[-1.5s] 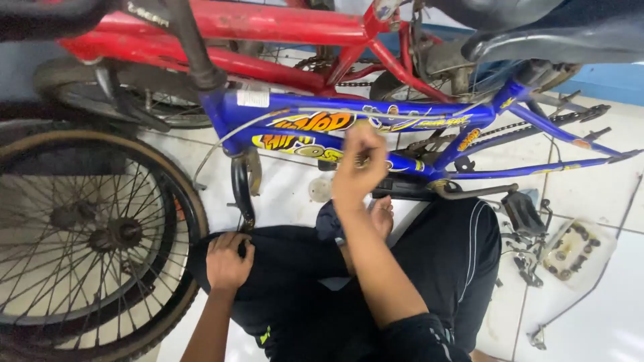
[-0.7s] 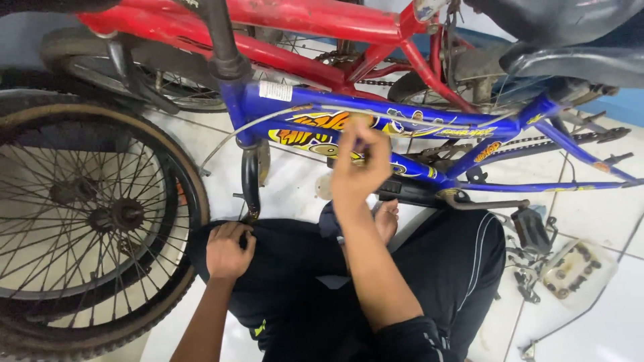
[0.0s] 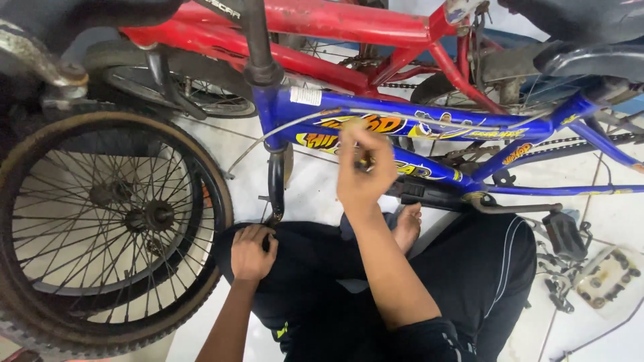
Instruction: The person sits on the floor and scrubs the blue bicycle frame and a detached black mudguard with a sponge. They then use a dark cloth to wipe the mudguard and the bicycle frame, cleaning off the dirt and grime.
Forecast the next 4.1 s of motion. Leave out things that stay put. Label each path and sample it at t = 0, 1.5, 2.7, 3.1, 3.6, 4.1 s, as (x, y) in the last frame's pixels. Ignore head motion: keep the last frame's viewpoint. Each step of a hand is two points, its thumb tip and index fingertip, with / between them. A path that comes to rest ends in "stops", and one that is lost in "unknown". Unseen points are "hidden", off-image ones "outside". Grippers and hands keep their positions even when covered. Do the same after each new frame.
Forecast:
small yellow sponge: (352, 125) (337, 129) (346, 141) (347, 145) (345, 133) (346, 130)
right hand: (346, 132)/(351, 130) (333, 134)/(334, 131) (345, 145)/(346, 143) (345, 149)/(347, 150) (339, 137)/(341, 131) (340, 134)/(341, 129)

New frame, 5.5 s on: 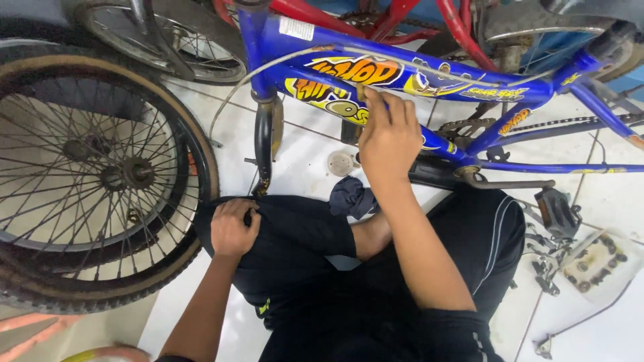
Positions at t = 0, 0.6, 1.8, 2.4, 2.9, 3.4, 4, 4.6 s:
small yellow sponge: (362, 92) (354, 93) (356, 96) (401, 113) (431, 132) (462, 159) (482, 149) (481, 162)
left hand: (254, 207)/(256, 210) (253, 208)/(258, 210) (253, 204)/(254, 205) (254, 205)/(255, 205) (254, 221)/(245, 208) (257, 229)/(249, 215) (250, 228)/(243, 215) (251, 235)/(245, 222)
right hand: (372, 100)/(365, 90) (365, 105)/(356, 91) (358, 103)/(355, 95) (401, 126)/(402, 131) (432, 140)/(434, 136) (457, 174)/(463, 167) (481, 162)/(486, 156) (473, 175)/(477, 168)

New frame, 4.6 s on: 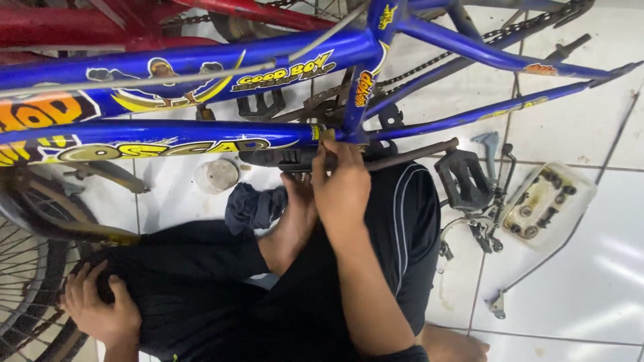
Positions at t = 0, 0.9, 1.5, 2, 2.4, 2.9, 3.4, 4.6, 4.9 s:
small yellow sponge: (327, 136) (343, 144) (327, 134) (289, 129) (136, 140) (39, 136) outside outside outside
left hand: (114, 280)/(105, 268) (119, 285)/(111, 271) (120, 280)/(111, 270) (119, 277)/(109, 265) (120, 269)/(106, 257) (106, 276)/(95, 261) (103, 285)/(93, 270) (101, 296)/(93, 279) (100, 293)/(92, 276)
right hand: (322, 156)/(325, 144) (345, 163)/(346, 149) (329, 148)/(333, 140) (289, 144)/(288, 138) (156, 158)/(139, 147) (58, 151)/(34, 147) outside outside outside

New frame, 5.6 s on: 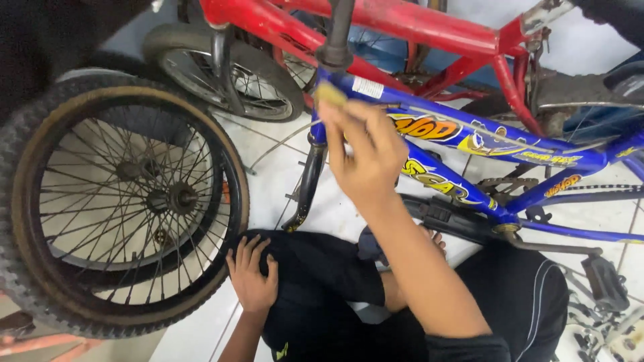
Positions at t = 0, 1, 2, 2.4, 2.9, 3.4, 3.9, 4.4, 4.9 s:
small yellow sponge: (330, 95) (359, 72) (334, 65) (330, 39) (313, 75) (307, 72) (318, 95) (329, 114) (319, 50)
left hand: (272, 257)/(268, 242) (271, 261)/(268, 245) (273, 260)/(269, 244) (270, 262)/(267, 246) (269, 265)/(267, 247) (267, 267)/(265, 249) (269, 272)/(266, 254) (272, 277)/(271, 259) (268, 273)/(267, 255)
right hand: (329, 115)/(333, 110) (350, 94)/(356, 80) (335, 86)/(328, 69) (342, 41)/(342, 27) (321, 83)/(319, 72) (307, 90)/(304, 77) (313, 115)/(314, 103) (326, 132)/(327, 121) (316, 68)/(323, 60)

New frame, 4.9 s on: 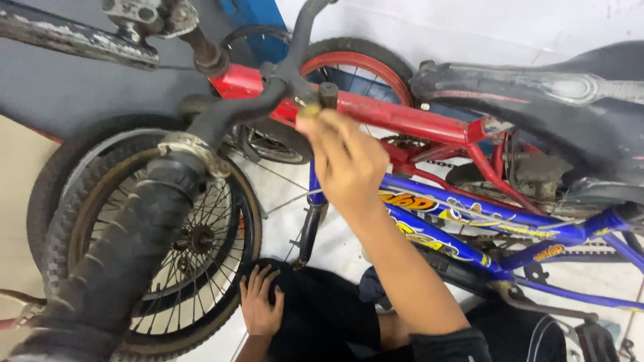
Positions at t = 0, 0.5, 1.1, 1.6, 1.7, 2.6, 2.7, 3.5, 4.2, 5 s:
small yellow sponge: (310, 112) (305, 94) (310, 79) (294, 86) (295, 101) (204, 100) (200, 108) (208, 119) (190, 145) (276, 140)
left hand: (279, 289)/(278, 272) (280, 290)/(278, 273) (279, 289)/(278, 272) (286, 291)/(284, 274) (284, 292)/(282, 275) (181, 289)/(96, 252) (82, 211)/(78, 240) (7, 284)/(33, 291) outside/(5, 291) outside
right hand: (308, 125)/(313, 120) (305, 115)/(301, 103) (310, 100)/(306, 93) (299, 110)/(296, 101) (294, 128)/(292, 114) (211, 132)/(208, 121) (208, 138)/(207, 128) (206, 146)/(200, 139) (189, 177)/(180, 163) (284, 160)/(280, 150)

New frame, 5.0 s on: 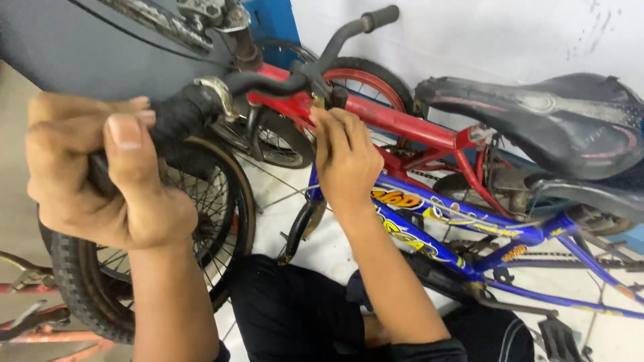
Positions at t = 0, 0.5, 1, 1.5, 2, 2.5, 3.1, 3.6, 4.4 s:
small yellow sponge: (318, 104) (320, 149) (321, 178) (339, 178) (321, 204) (338, 174) (331, 178) (322, 173) (313, 231)
left hand: (117, 124)/(119, 141) (115, 118)/(118, 123) (206, 146)/(192, 134) (302, 206)/(293, 195) (300, 237)/(299, 231) (296, 235)/(300, 235) (293, 236)/(298, 237) stops
right hand: (320, 123)/(321, 112) (320, 161)/(320, 155) (320, 186)/(319, 182) (340, 183)/(337, 172) (328, 207)/(319, 206) (344, 182)/(334, 175) (338, 185)/(329, 181) (327, 179)/(324, 173) (315, 231)/(317, 236)

